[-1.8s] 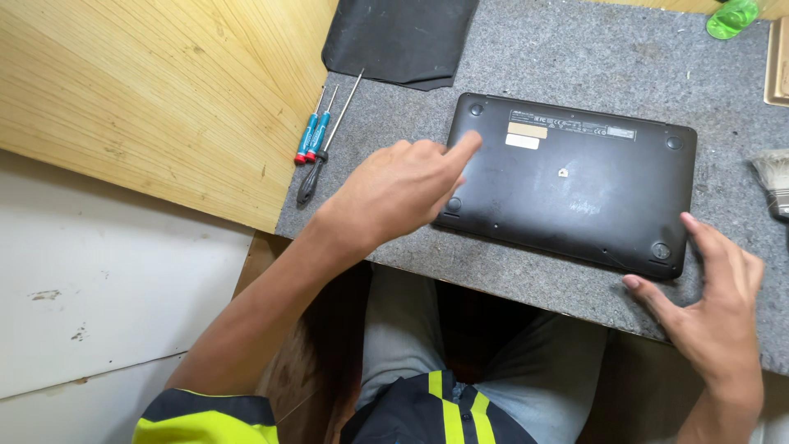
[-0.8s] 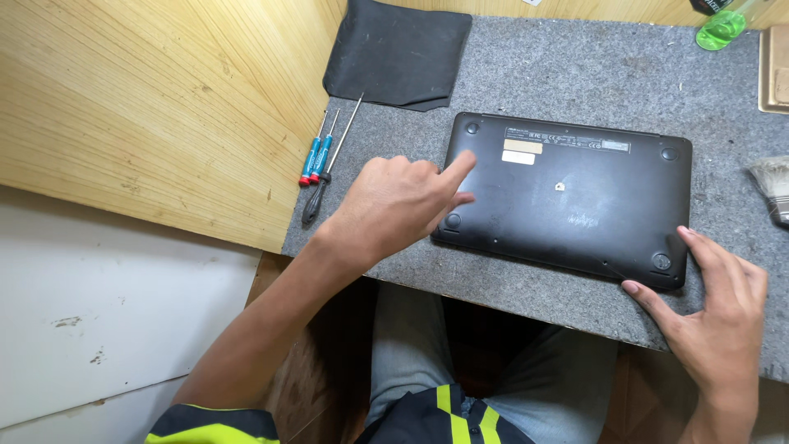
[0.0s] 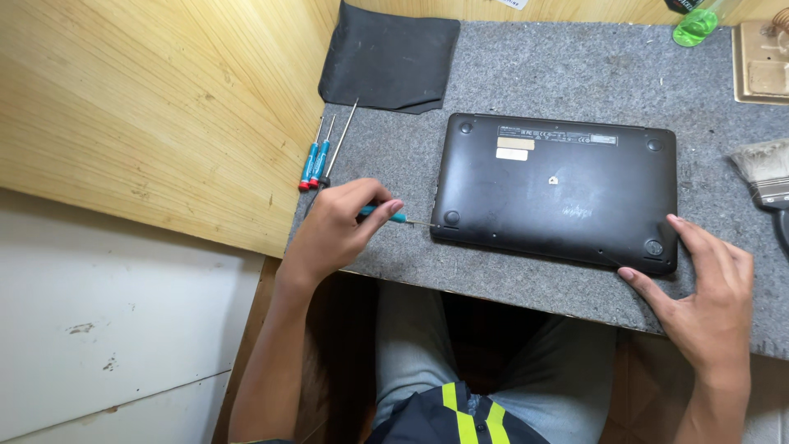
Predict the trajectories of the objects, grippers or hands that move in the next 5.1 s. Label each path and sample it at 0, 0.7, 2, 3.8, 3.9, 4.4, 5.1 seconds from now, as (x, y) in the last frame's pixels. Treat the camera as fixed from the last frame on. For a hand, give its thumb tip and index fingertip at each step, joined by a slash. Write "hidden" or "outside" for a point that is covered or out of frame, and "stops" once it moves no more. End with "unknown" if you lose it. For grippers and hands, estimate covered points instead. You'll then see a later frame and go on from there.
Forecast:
teal precision screwdriver with red cap: (387, 216) (416, 215) hidden (413, 203) (408, 205) (418, 203) (489, 188)
left hand: (399, 205)/(386, 213) (423, 205)/(402, 204) (440, 216)/(452, 199) (428, 198)/(416, 194) (426, 195)/(412, 194) (433, 195)/(423, 193) (507, 177)/(492, 176)
right hand: (625, 276)/(670, 222) (624, 274)/(669, 223) (623, 274)/(669, 223) (629, 268)/(675, 219) (628, 272)/(674, 221) (623, 273)/(671, 223) (649, 290)/(680, 261)

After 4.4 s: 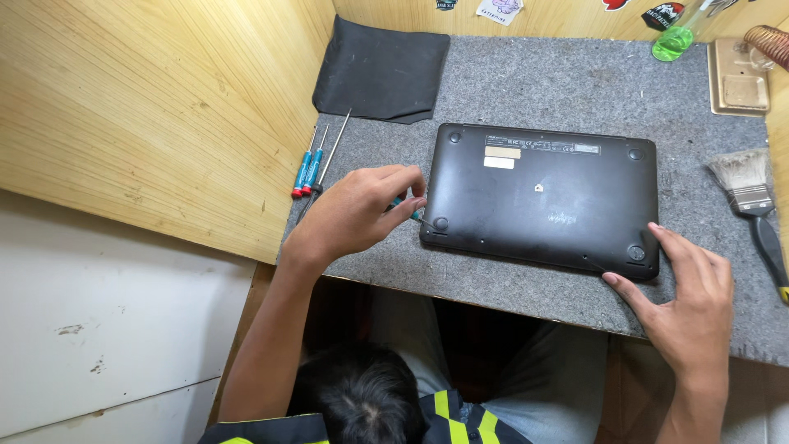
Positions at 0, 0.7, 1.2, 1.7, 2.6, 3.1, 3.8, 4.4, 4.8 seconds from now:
teal precision screwdriver with red cap: (407, 210) (474, 195) (512, 247) (477, 233) (421, 212) hidden hidden (422, 217) (399, 220)
left hand: (422, 202)/(411, 200) (491, 184)/(477, 184) (525, 221)/(514, 219) (469, 199)/(453, 201) (431, 203)/(416, 204) (432, 207)/(416, 207) (447, 208)/(423, 190) (434, 195)/(419, 181) (398, 201)/(390, 199)
right hand: (609, 279)/(653, 229) (631, 294)/(661, 266) (412, 430)/(373, 376) (383, 423)/(365, 400) (653, 259)/(661, 241) (653, 260)/(664, 240) (653, 260)/(664, 240) (656, 262)/(667, 242) (634, 261)/(645, 246)

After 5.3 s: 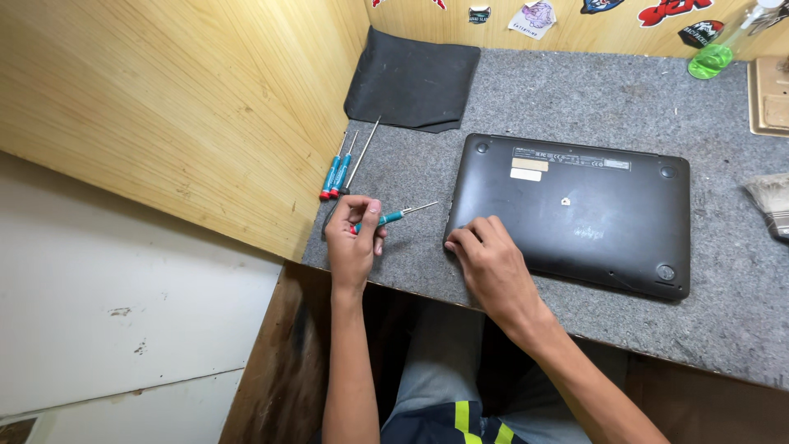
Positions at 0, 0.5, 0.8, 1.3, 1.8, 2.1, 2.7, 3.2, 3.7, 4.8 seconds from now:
teal precision screwdriver with red cap: (391, 217) (445, 227) (501, 236) (524, 247) (532, 259) (543, 261) (502, 245) (489, 231) hidden hidden
left hand: (374, 200)/(377, 204) (428, 217)/(428, 218) (485, 242)/(482, 236) (512, 252)/(509, 246) (522, 265)/(517, 260) (529, 266)/(526, 262) (491, 251)/(486, 243) (493, 221)/(484, 226) (488, 226)/(498, 236) (491, 231)/(516, 236)
right hand: (449, 242)/(454, 238) (485, 230)/(488, 225) (549, 238)/(547, 227) (549, 246)/(548, 240) (548, 257)/(545, 254) (558, 261)/(547, 251) (593, 251)/(583, 222) (659, 244)/(668, 212) stops

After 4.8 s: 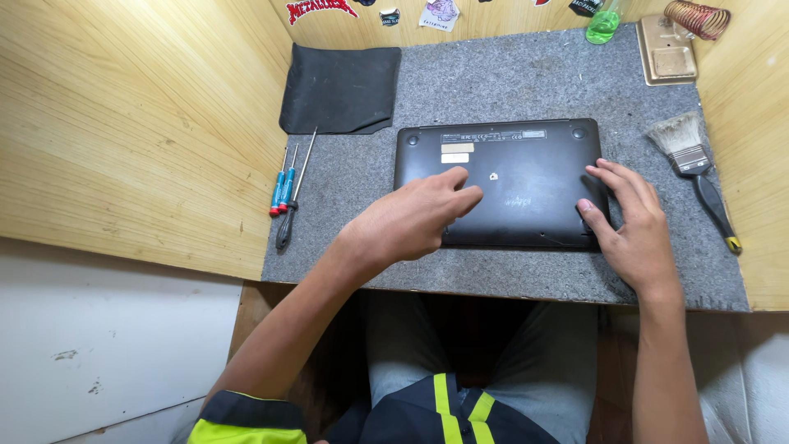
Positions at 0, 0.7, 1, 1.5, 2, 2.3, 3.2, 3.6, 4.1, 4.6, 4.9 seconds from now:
left hand: (427, 215)/(448, 215) (421, 211)/(433, 194) (427, 227)/(466, 201) (424, 228)/(451, 215) (426, 220)/(439, 204) (446, 220)/(437, 205) (415, 229)/(428, 226) (421, 230)/(424, 225) (426, 221)/(437, 226) (427, 231)/(431, 226) (427, 229)/(428, 222)

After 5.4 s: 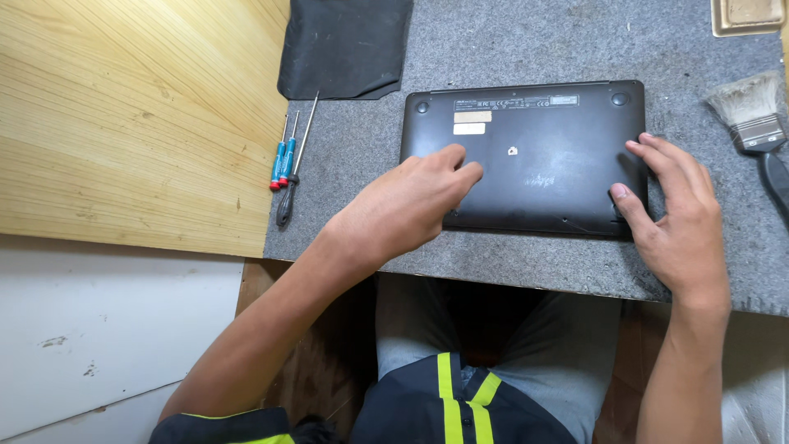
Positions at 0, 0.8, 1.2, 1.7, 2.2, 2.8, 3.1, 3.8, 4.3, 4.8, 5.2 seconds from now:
left hand: (422, 197)/(447, 198) (439, 211)/(447, 203) (419, 211)/(430, 209) (445, 221)/(446, 204) (432, 213)/(455, 206) (433, 203)/(475, 192) (457, 207)/(476, 182) (445, 208)/(461, 201) (425, 205)/(437, 201) (445, 205)/(456, 199) (424, 214)/(440, 210)
right hand: (618, 187)/(629, 146) (615, 187)/(629, 146) (619, 187)/(631, 147) (617, 187)/(629, 147) (619, 187)/(630, 147) (635, 172)/(639, 150) (477, 229)/(481, 202) (478, 203)/(481, 210) (599, 149)/(603, 119) (598, 154)/(602, 126) (598, 156)/(602, 129)

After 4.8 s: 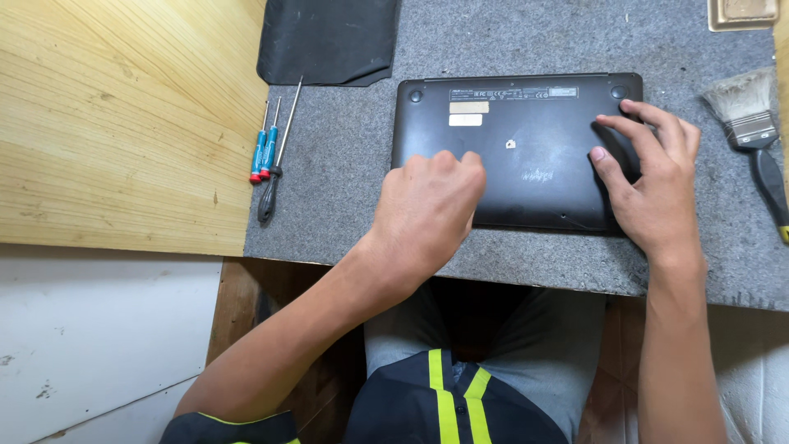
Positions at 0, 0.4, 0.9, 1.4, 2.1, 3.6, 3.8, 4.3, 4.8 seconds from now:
teal precision screwdriver with red cap: hidden hidden hidden hidden hidden (364, 377) (387, 298) (409, 199) (386, 195)
left hand: (440, 199)/(452, 194) (419, 209)/(436, 205) (425, 214)/(432, 210) (429, 214)/(437, 207) (430, 210)/(453, 193) (360, 378)/(360, 371) (378, 307)/(376, 301) (403, 202)/(401, 201) (382, 207)/(380, 197)
right hand: (596, 148)/(601, 119) (596, 150)/(601, 122) (596, 151)/(600, 123) (595, 151)/(598, 123) (597, 149)/(599, 127) (598, 153)/(599, 125) (597, 154)/(598, 126) (596, 154)/(598, 125) (606, 109)/(619, 68)

